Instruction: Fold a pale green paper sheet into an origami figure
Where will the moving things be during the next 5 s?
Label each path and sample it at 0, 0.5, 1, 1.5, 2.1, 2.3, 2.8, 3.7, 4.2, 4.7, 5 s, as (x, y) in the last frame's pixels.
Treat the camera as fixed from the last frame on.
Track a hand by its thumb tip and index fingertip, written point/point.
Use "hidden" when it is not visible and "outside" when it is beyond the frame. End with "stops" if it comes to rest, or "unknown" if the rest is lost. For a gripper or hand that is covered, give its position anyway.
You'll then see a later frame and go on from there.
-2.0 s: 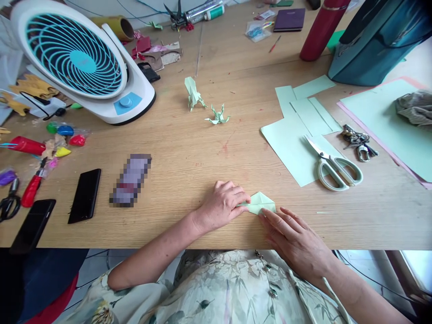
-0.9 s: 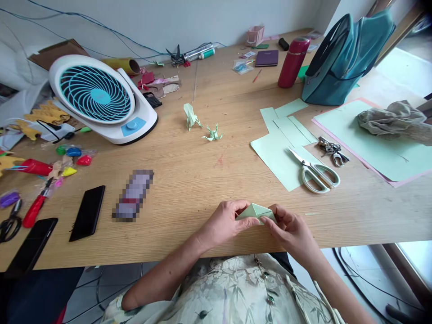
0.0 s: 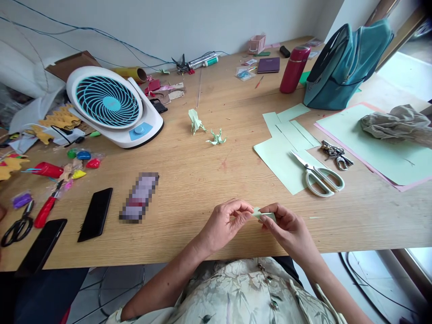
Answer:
pale green folded origami paper: (262, 215) (249, 214) (247, 217) (247, 215) (246, 213) (247, 212) stops
left hand: (255, 212)/(254, 215) (241, 210)/(245, 207) (241, 212)/(248, 211) (245, 214)/(245, 218) (242, 227)/(250, 216) (244, 228)/(252, 215) (244, 226)/(251, 218) (244, 214)/(246, 216) stops
right hand: (261, 216)/(259, 216) (261, 220)/(258, 213) (260, 219)/(255, 220) (258, 217)/(250, 218) (263, 232)/(251, 223) (262, 228)/(253, 218) (262, 229)/(254, 222) (260, 222)/(259, 225) (260, 219)/(263, 224) stops

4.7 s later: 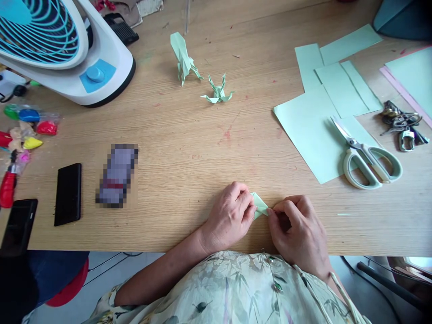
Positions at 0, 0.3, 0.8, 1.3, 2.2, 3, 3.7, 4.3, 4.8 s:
left hand: (253, 205)/(252, 207) (252, 204)/(252, 207) (250, 202)/(251, 205) (247, 222)/(260, 210) (253, 230)/(259, 208) (259, 249)/(258, 208) (256, 245)/(253, 203) (257, 227)/(255, 204) (259, 216)/(254, 209)
right hand: (272, 210)/(275, 216) (271, 210)/(275, 216) (271, 209)/(275, 213) (271, 210)/(273, 212) (275, 230)/(260, 218) (284, 235)/(269, 221) (276, 227)/(272, 207) (282, 232)/(271, 216) (295, 229)/(289, 210)

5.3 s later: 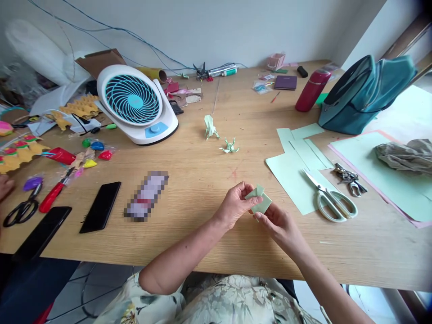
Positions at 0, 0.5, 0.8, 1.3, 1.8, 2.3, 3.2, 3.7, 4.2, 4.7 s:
left hand: (267, 201)/(253, 196) (256, 194)/(251, 194) (256, 197)/(255, 195) (256, 196)/(252, 201) (257, 197)/(251, 204) (254, 195)/(248, 200) (257, 200)/(254, 195) (257, 201)/(259, 201) (258, 204)/(258, 202) (260, 207)/(260, 206)
right hand: (257, 213)/(253, 208) (251, 203)/(250, 210) (254, 203)/(248, 209) (253, 204)/(251, 207) (253, 201)/(252, 206) (252, 203)/(252, 203) (257, 202)/(254, 204) (259, 205)/(252, 205) stops

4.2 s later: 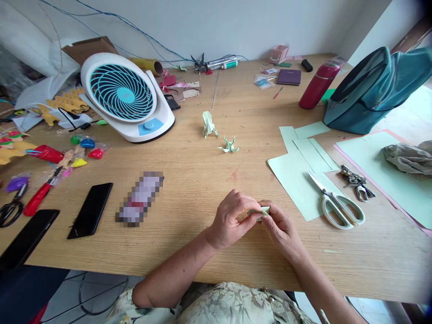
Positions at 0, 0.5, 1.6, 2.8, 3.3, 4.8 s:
left hand: (261, 212)/(261, 211) (263, 216)/(263, 215) (264, 219)/(260, 215) (260, 215)/(258, 214) (257, 212)/(257, 213) (255, 206)/(257, 194)

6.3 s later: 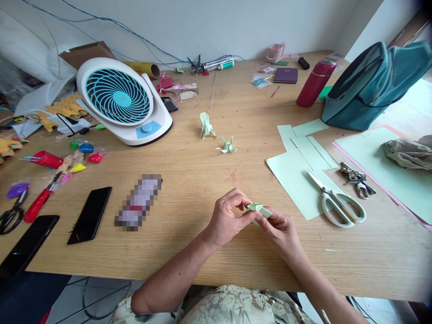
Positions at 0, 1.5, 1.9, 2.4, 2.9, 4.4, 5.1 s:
pale green folded origami paper: (258, 212) (255, 215) (255, 215) (257, 216) (252, 219) (256, 213) (248, 202)
left hand: (260, 212)/(253, 213) (260, 211)/(250, 215) (261, 210)/(253, 215) (259, 209)/(257, 211) (259, 209)/(255, 214) (257, 206)/(249, 213) (243, 191)/(239, 203)
right hand: (252, 219)/(248, 219) (249, 220)/(253, 228) (251, 217)/(255, 228) (251, 216)/(257, 227) (245, 221)/(254, 230) (251, 214)/(249, 222) (251, 220)/(243, 212)

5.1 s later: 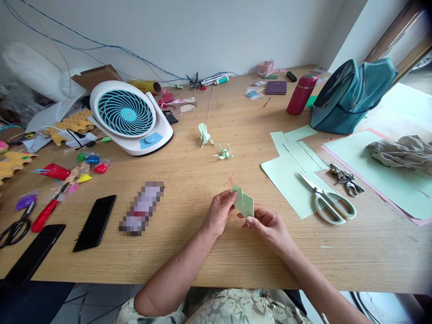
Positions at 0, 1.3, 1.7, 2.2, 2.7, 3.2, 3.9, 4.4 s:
pale green folded origami paper: (244, 202) (252, 200) (253, 203) (252, 205) (255, 215) (259, 218) (247, 208) (243, 204)
left hand: (239, 192)/(236, 204) (250, 201)/(250, 201) (250, 202)/(249, 204) (244, 203)/(245, 186) (242, 208)/(262, 198) (249, 208)/(257, 204) (243, 199)/(244, 200) (242, 197)/(237, 208)
right hand: (246, 219)/(240, 213) (256, 207)/(256, 204) (259, 206)/(259, 199) (263, 203)/(261, 198) (263, 204)/(259, 201) (268, 202)/(259, 200) (250, 215)/(251, 205) (250, 217)/(248, 213)

